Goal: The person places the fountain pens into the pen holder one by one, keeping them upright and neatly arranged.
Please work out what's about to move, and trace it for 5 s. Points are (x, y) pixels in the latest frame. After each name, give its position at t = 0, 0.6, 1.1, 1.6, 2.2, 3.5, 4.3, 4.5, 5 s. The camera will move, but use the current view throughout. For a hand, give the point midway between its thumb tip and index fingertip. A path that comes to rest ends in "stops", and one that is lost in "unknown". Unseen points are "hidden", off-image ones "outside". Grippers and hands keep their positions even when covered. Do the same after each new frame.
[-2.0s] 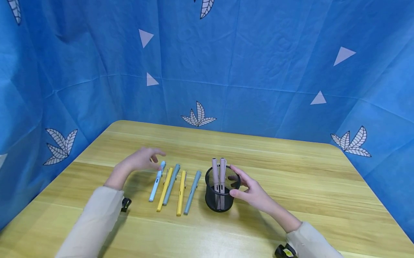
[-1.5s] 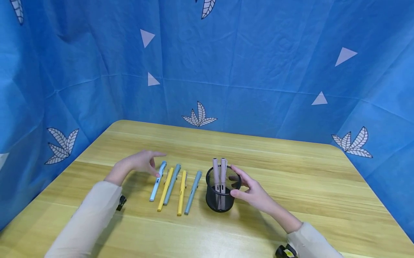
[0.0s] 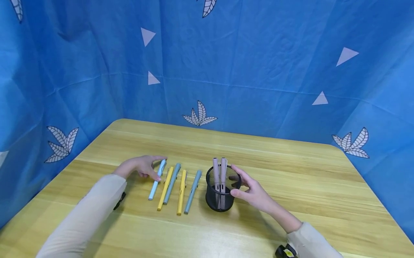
light blue fountain pen: (157, 180) (155, 179) (153, 178) (155, 175) (156, 167) (182, 156) (198, 154) (202, 154) (210, 154)
left hand: (167, 168) (165, 167) (164, 167) (164, 163) (165, 153) (193, 141) (210, 141) (213, 141) (218, 139)

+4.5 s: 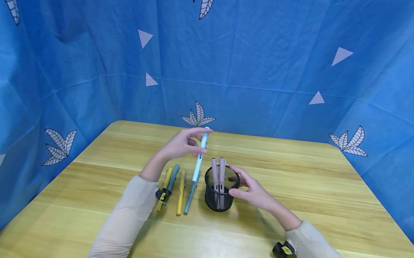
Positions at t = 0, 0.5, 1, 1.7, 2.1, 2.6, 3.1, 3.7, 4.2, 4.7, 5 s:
light blue fountain pen: (201, 154) (208, 154) (211, 156) (211, 168) (211, 175) (212, 180) stops
left hand: (211, 141) (216, 139) (217, 142) (215, 151) (215, 157) (215, 162) (215, 162) (214, 160) (209, 160) (201, 161) (195, 160)

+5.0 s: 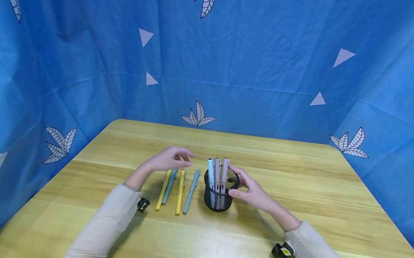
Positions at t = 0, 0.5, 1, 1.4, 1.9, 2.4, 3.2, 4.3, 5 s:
yellow fountain pen: (164, 189) (164, 189) (164, 189) (164, 189) (164, 189) (164, 189) (165, 189) (157, 186) (159, 179)
left hand: (195, 160) (187, 161) (179, 164) (174, 165) (171, 169) (171, 172) (172, 174) (169, 173) (171, 166)

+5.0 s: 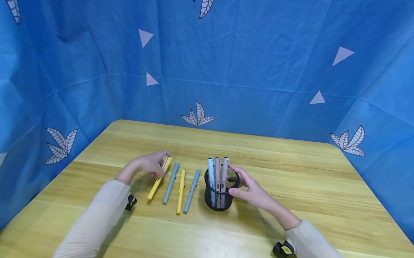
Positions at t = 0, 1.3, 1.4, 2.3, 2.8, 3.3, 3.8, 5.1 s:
yellow fountain pen: (160, 178) (172, 171) (173, 170) (181, 165) (188, 161) (194, 159) (202, 158) (210, 170)
left hand: (171, 165) (186, 158) (187, 157) (194, 150) (199, 145) (205, 142) (210, 138) (216, 152)

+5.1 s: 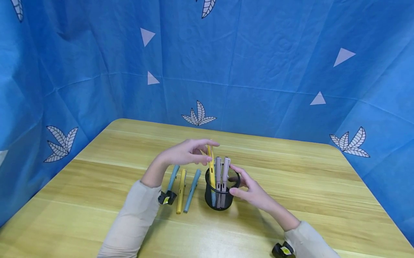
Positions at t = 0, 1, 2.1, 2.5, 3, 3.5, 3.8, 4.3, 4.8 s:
yellow fountain pen: (212, 170) (215, 186) stops
left hand: (217, 151) (212, 154) (198, 156) (195, 156) (188, 157) (183, 161) (181, 163) (179, 167) (179, 169)

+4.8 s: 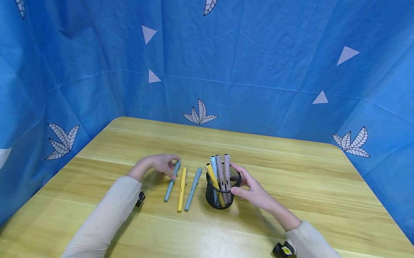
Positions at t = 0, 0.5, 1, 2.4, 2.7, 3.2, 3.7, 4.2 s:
gray-teal fountain pen: (172, 181) (172, 181) (172, 179) (168, 173) (171, 170) (175, 162) (181, 159) (186, 157)
left hand: (181, 168) (181, 167) (182, 168) (177, 162) (180, 158) (183, 149) (189, 145) (194, 141)

